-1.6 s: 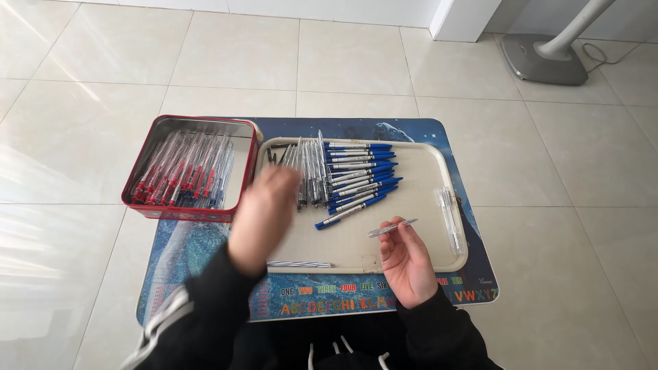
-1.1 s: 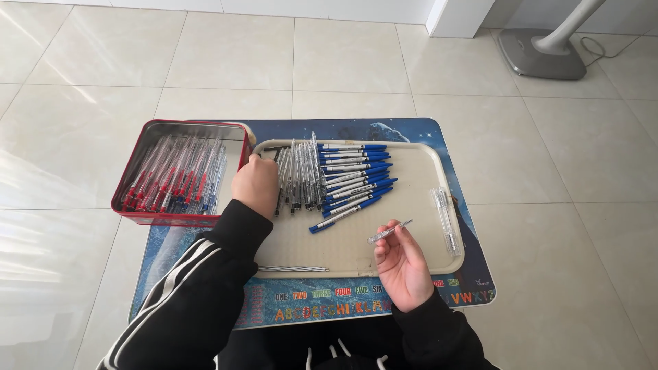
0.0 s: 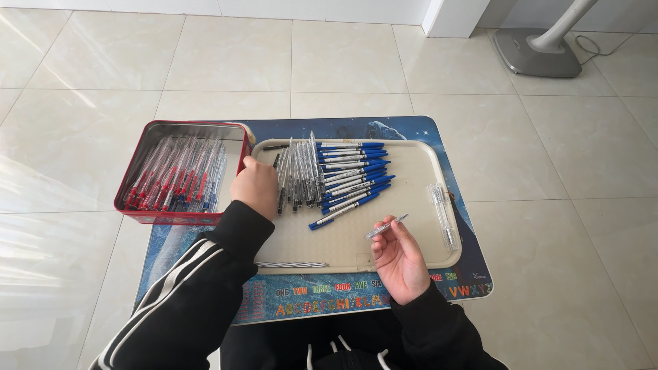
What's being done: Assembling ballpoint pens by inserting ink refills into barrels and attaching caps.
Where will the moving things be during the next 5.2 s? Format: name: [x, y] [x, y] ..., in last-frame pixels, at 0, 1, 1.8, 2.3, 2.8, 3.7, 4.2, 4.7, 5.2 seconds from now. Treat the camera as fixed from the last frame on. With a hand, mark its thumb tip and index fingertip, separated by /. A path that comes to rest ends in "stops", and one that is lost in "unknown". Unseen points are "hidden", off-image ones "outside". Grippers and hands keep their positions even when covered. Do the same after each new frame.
clear pen barrel with refill: [387, 226] [382, 226] [380, 237] [377, 240] [378, 239] [385, 235] [376, 246] [378, 241] [373, 243]
black pen cap: hidden [344, 240] [359, 251] [353, 252] [353, 251] [352, 241] [333, 248] [349, 247] [350, 253]
left hand: [257, 189]/[261, 184] [327, 247]/[330, 252] [355, 265]/[356, 245] [344, 266]/[355, 249] [343, 265]/[351, 252] [341, 248]/[342, 245] [350, 252]/[347, 248] [337, 251]/[345, 246] [341, 267]/[353, 251]
right hand: [395, 224]/[387, 221] [390, 226]/[384, 220] [379, 238]/[372, 236] [380, 238]/[373, 238] [380, 239]/[373, 238] [381, 236]/[376, 236] [360, 249]/[357, 246] [375, 245]/[369, 241] [374, 242]/[366, 243]

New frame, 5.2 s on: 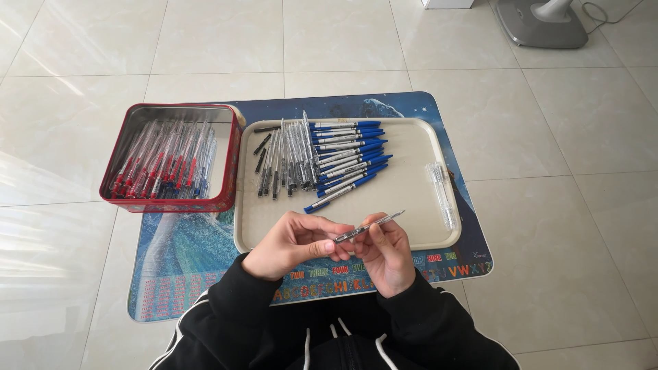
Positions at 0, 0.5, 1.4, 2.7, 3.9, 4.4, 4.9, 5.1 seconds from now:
clear pen barrel with refill: [370, 226] [365, 232] [348, 205] hidden hidden hidden hidden hidden
black pen cap: [347, 236] [325, 238] [328, 222] hidden hidden hidden hidden hidden
clear pen barrel: hidden hidden hidden [436, 190] [379, 204] [379, 205] [384, 201] [384, 202]
thin ink refill: hidden hidden hidden [290, 247] [322, 228] [327, 224] [330, 215] [331, 215]
left hand: [337, 252]/[350, 235] [346, 241]/[346, 242] [334, 223]/[330, 227] [267, 245]/[262, 248] [284, 238]/[280, 243] [289, 233]/[284, 238] [293, 222]/[293, 228] [294, 221]/[294, 227]
right hand: [372, 225]/[364, 226] [357, 236]/[352, 233] [362, 226]/[359, 211] [442, 206]/[449, 209] [376, 208]/[372, 203] [377, 208]/[373, 203] [382, 204]/[377, 198] [383, 205]/[377, 198]

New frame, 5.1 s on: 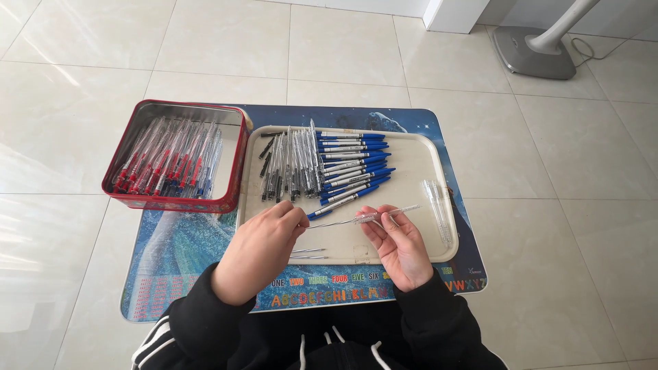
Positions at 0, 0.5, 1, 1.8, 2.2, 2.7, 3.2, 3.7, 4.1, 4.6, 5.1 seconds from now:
clear pen barrel: [388, 213] [394, 212] [396, 215] [397, 212] [397, 214] [399, 216] [387, 226] [386, 232] [381, 244] [391, 239] hidden
thin ink refill: [337, 223] [391, 213] [393, 215] [390, 213] [390, 215] [393, 216] [384, 227] [384, 233] [378, 244] [388, 240] hidden
black pen cap: [265, 164] [265, 164] [293, 182] [352, 221] [352, 219] [358, 223] [360, 243] [356, 241] [336, 241] [359, 250] hidden
left hand: [301, 226]/[300, 233] [312, 210]/[326, 196] [253, 184]/[256, 174] [333, 229]/[333, 229] [334, 228]/[336, 226] [341, 231]/[344, 230] [361, 269]/[370, 237] [348, 248]/[363, 238] [360, 250]/[362, 241] [357, 263]/[369, 250] [327, 212]/[326, 213]
right hand: [386, 216]/[381, 209] [401, 213]/[394, 204] [406, 216]/[399, 204] [398, 217]/[392, 208] [396, 219]/[391, 209] [393, 223]/[388, 211] [376, 234]/[369, 235] [387, 231]/[375, 234] [364, 243]/[354, 243] [381, 241]/[369, 248] [373, 229]/[373, 213]

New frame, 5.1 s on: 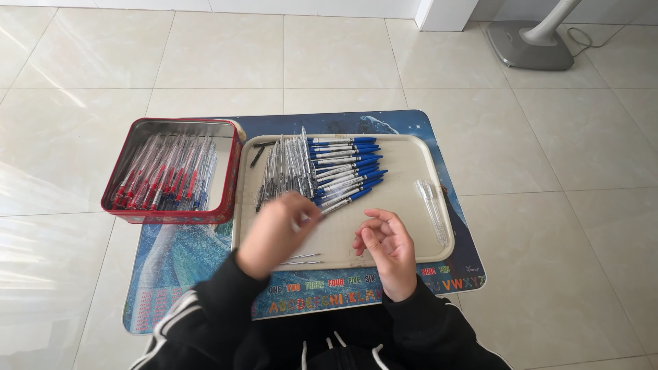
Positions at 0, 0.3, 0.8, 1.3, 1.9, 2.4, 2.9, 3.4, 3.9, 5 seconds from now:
clear pen barrel: hidden hidden [426, 202] [393, 207] [350, 230] [350, 231] [353, 236] [369, 224] [358, 222] [348, 240]
thin ink refill: [294, 257] [294, 257] [294, 257] [291, 259] [297, 234] [297, 234] [347, 235] [366, 223] [354, 221] [345, 240]
black pen cap: [257, 156] [257, 156] [257, 156] [257, 156] [257, 156] [257, 156] [257, 156] [280, 182] [313, 218] [328, 244]
left hand: [319, 217]/[319, 219] [275, 178]/[264, 193] [273, 243]/[272, 237] [273, 263]/[265, 260] [265, 241]/[262, 247] [262, 240]/[260, 244] [314, 237]/[319, 217] [256, 163]/[257, 162] [298, 226]/[301, 223] [317, 252]/[326, 245]
right hand: [364, 231]/[364, 216] [367, 231]/[364, 224] [426, 213]/[433, 213] [401, 215]/[400, 214] [364, 236]/[350, 227] [365, 236]/[349, 227] [357, 242]/[343, 234] [374, 230]/[370, 217] [370, 226]/[362, 219] [352, 241]/[342, 240]

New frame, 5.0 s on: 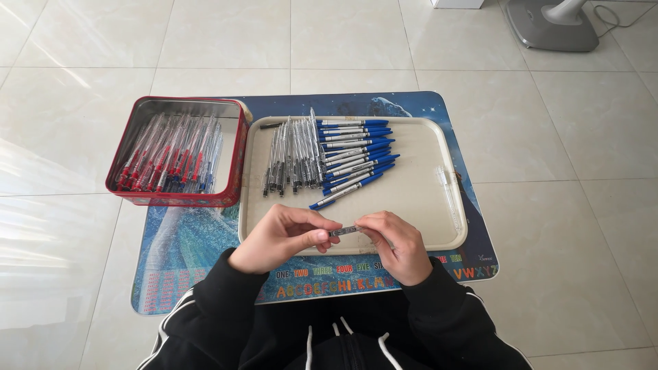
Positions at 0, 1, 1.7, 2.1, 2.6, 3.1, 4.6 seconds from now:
clear pen barrel: [360, 228] [362, 226] [364, 229] [350, 224] [273, 166] hidden hidden
thin ink refill: [358, 228] [360, 226] [362, 229] [348, 224] [273, 166] hidden hidden
black pen cap: [340, 232] [342, 230] [347, 235] [326, 226] [269, 176] hidden hidden
clear pen barrel: [452, 199] [452, 199] [452, 199] [452, 199] [449, 196] [439, 192] [370, 228]
thin ink refill: [299, 248] [299, 248] [299, 248] [299, 248] [299, 248] [299, 248] [324, 237]
left hand: [329, 240]/[338, 232] [333, 242]/[343, 231] [335, 239]/[347, 232] [340, 231]/[339, 223] [284, 159]/[270, 170] [301, 181]/[281, 178] [294, 240]/[300, 240]
right hand: [364, 229]/[353, 227] [371, 226]/[360, 223] [369, 228]/[359, 224] [364, 227]/[349, 222] [441, 194]/[451, 189] [444, 200]/[446, 194] [370, 230]/[363, 228]

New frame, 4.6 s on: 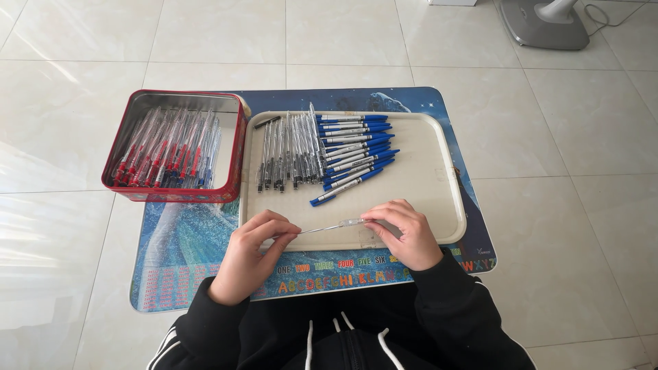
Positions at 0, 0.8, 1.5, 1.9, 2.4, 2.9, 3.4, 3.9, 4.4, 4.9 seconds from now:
clear pen barrel: [368, 220] [386, 213] [398, 213] [385, 201] [383, 201] [378, 214] [376, 220] stops
thin ink refill: [323, 229] [374, 213] [391, 213] [380, 201] [378, 202] [375, 216] [374, 220] stops
black pen cap: [266, 121] [266, 121] [270, 110] [345, 183] [347, 193] [354, 213] stops
left hand: [293, 233]/[299, 232] [297, 158]/[301, 152] [254, 117]/[257, 116] [331, 188]/[336, 183] [333, 194]/[335, 191] [343, 223]/[350, 213] [347, 209]/[359, 213] [345, 203]/[363, 212] stops
right hand: [368, 222]/[361, 220] [384, 217]/[379, 210] [388, 216]/[384, 209] [384, 206]/[381, 198] [382, 205]/[377, 199] [372, 217]/[366, 211] [369, 220]/[365, 213] stops

